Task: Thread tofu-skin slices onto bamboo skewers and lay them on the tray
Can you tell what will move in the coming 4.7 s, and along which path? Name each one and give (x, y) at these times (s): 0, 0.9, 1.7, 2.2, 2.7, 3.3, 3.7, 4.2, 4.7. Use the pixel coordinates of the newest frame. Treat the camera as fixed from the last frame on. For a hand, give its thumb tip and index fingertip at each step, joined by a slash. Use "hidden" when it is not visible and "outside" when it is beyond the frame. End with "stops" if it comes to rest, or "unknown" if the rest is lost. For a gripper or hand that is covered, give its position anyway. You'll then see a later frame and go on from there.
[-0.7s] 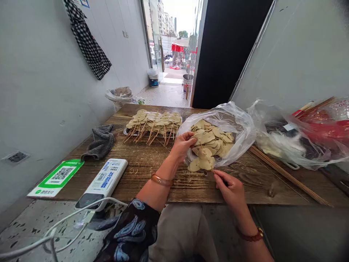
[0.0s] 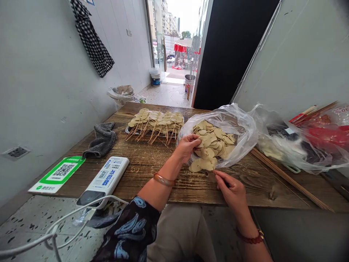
bamboo skewer loaded with tofu-skin slices: (209, 164) (211, 164) (213, 164) (215, 163) (212, 163) (215, 166) (213, 163) (215, 158) (202, 155)
round tofu-skin slice: (198, 148) (203, 150) (207, 152) (210, 147) (209, 148) (211, 149) (211, 146) (210, 137) (201, 133)
left hand: (204, 141)/(201, 140) (208, 145)/(205, 144) (211, 147)/(208, 147) (210, 146)/(210, 145) (211, 147)/(209, 147) (213, 149)/(211, 147) (210, 147)/(209, 145) (193, 129)/(203, 135) (192, 130)/(205, 130)
right hand: (217, 177)/(213, 172) (219, 176)/(214, 171) (219, 176)/(214, 171) (225, 171)/(221, 166) (219, 155)/(217, 154) (228, 157)/(225, 153) (219, 180)/(214, 176) (224, 173)/(217, 168) (210, 168)/(205, 163)

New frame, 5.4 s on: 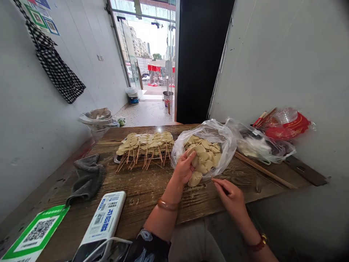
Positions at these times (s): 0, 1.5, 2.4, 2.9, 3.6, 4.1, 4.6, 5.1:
bamboo skewer loaded with tofu-skin slices: (206, 170) (203, 169) (207, 172) (207, 172) (220, 172) (218, 173) (218, 174) (215, 180)
left hand: (196, 153)/(198, 150) (199, 154)/(199, 153) (202, 156)/(202, 156) (202, 156)/(201, 155) (196, 155)/(196, 155) (194, 165)/(197, 161) (199, 156)/(195, 157) (199, 159)/(196, 154)
right hand: (217, 185)/(211, 181) (210, 178)/(205, 174) (213, 172)/(213, 171) (220, 176)/(213, 179) (226, 183)/(221, 182) (225, 184)/(220, 183) (225, 185)/(219, 183) (225, 190)/(220, 190)

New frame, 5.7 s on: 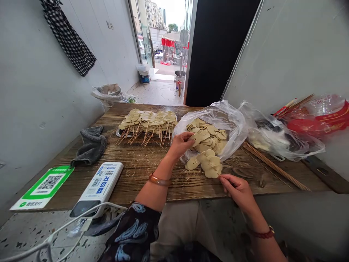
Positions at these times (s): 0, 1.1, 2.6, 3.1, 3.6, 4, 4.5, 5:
bamboo skewer loaded with tofu-skin slices: (212, 168) (211, 166) (213, 168) (213, 166) (211, 165) (210, 165) (210, 164) (213, 160)
tofu-skin slice: (196, 140) (199, 142) (200, 144) (200, 145) (200, 147) (202, 143) (203, 144) (205, 143)
left hand: (197, 142)/(196, 137) (197, 145)/(200, 141) (201, 146)/(202, 142) (202, 142)/(203, 139) (203, 144)/(200, 147) (204, 144)/(204, 143) (204, 147)/(205, 148) (197, 135)/(201, 139)

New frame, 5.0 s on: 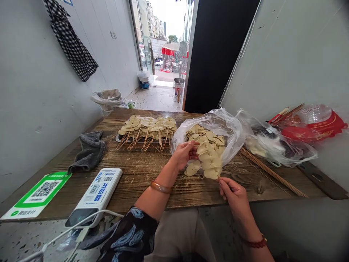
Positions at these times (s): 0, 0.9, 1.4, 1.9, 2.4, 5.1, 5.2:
bamboo skewer loaded with tofu-skin slices: (212, 166) (200, 161) (197, 161) (198, 159) (198, 159) (160, 128) (160, 128)
tofu-skin slice: (204, 148) (193, 141) (191, 140) (192, 141) (192, 141) hidden hidden
right hand: (220, 181)/(215, 179) (205, 173)/(200, 171) (203, 175)/(199, 172) (204, 174)/(200, 172) (204, 172)/(200, 172) (163, 132)/(167, 140) (168, 133)/(172, 140)

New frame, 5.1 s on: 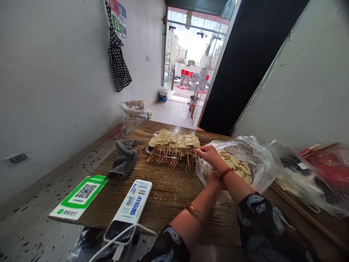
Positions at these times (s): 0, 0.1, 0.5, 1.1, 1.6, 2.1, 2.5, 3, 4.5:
bamboo skewer: hidden hidden hidden (289, 196) (290, 207) (258, 201) (252, 199) (253, 199) (245, 199)
right hand: (196, 150)/(198, 158) (203, 152)/(204, 159) (283, 179)/(277, 182) (285, 199)/(283, 199) (293, 213)/(292, 218) (269, 209)/(260, 202) (258, 206)/(249, 200) (257, 206)/(249, 200) (252, 209)/(243, 198)

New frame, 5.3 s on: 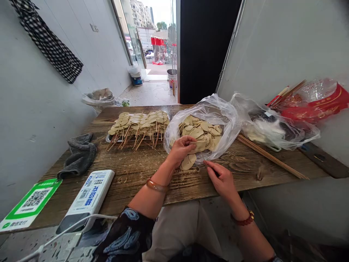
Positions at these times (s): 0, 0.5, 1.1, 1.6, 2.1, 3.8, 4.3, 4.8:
bamboo skewer: (204, 162) (205, 161) (204, 162) (205, 163) (207, 164) (219, 160) (218, 161) (208, 163)
oval tofu-skin slice: (198, 146) (200, 147) (199, 147) (201, 149) (202, 148) (217, 152) (216, 153) (205, 158)
left hand: (199, 146)/(197, 143) (202, 150)/(200, 146) (199, 145)/(196, 144) (202, 148)/(198, 147) (200, 150)/(199, 148) (192, 147)/(193, 147) (190, 148)/(192, 148) (193, 142)/(190, 142)
right hand: (209, 168)/(202, 162) (209, 167)/(203, 161) (209, 168)/(203, 163) (209, 168)/(203, 163) (210, 167)/(205, 166) (222, 166)/(217, 158) (220, 165)/(216, 159) (211, 168)/(207, 165)

